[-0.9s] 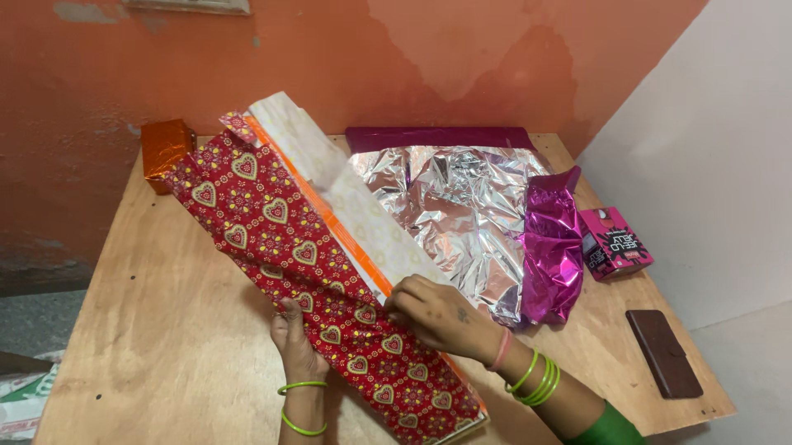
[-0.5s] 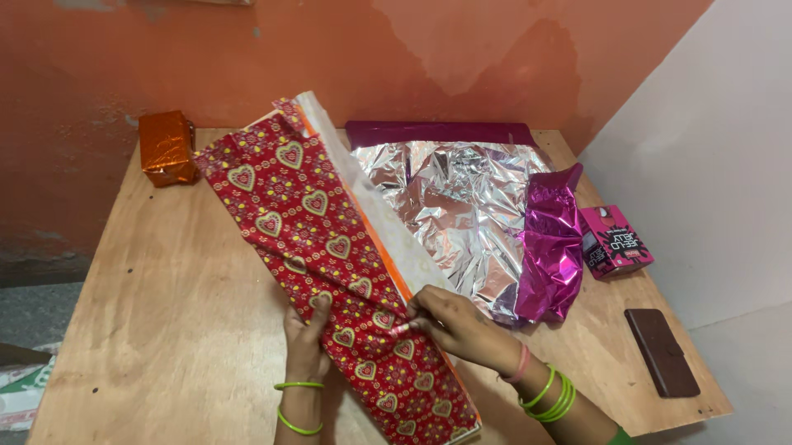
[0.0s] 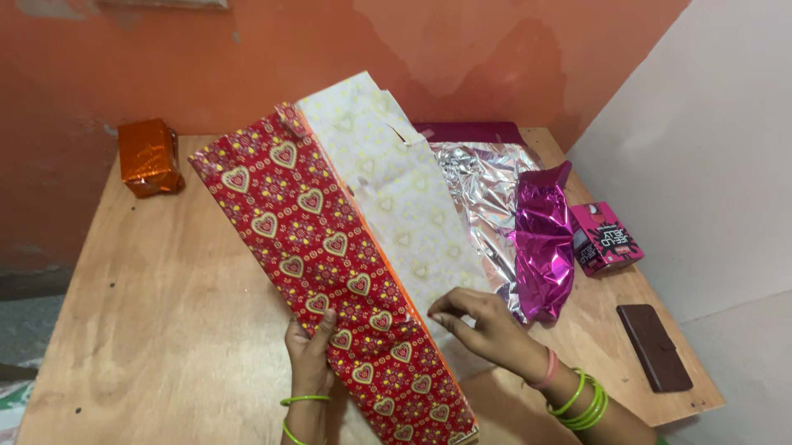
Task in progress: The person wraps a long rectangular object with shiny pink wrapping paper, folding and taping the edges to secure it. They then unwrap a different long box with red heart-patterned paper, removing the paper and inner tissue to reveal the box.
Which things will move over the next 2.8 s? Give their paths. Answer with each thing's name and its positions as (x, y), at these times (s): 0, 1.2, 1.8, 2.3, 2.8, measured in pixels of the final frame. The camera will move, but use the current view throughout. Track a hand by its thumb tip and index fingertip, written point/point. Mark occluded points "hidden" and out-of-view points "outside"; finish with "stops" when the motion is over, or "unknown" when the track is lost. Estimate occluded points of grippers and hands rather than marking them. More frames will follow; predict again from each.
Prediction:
red heart-patterned wrapping paper: (353, 257) (322, 265) (245, 244) (247, 186) (117, 199)
long white and orange box: (356, 262) (322, 267) (279, 248) (262, 238) (344, 262)
left hand: (329, 311)/(323, 301) (275, 310)/(295, 301) (243, 315)/(260, 280) (252, 296)/(275, 282) (191, 293)/(215, 284)
right hand: (435, 322)/(431, 314) (465, 369)/(465, 361) (381, 350)/(368, 311) (376, 347)/(359, 323) (456, 322)/(442, 281)

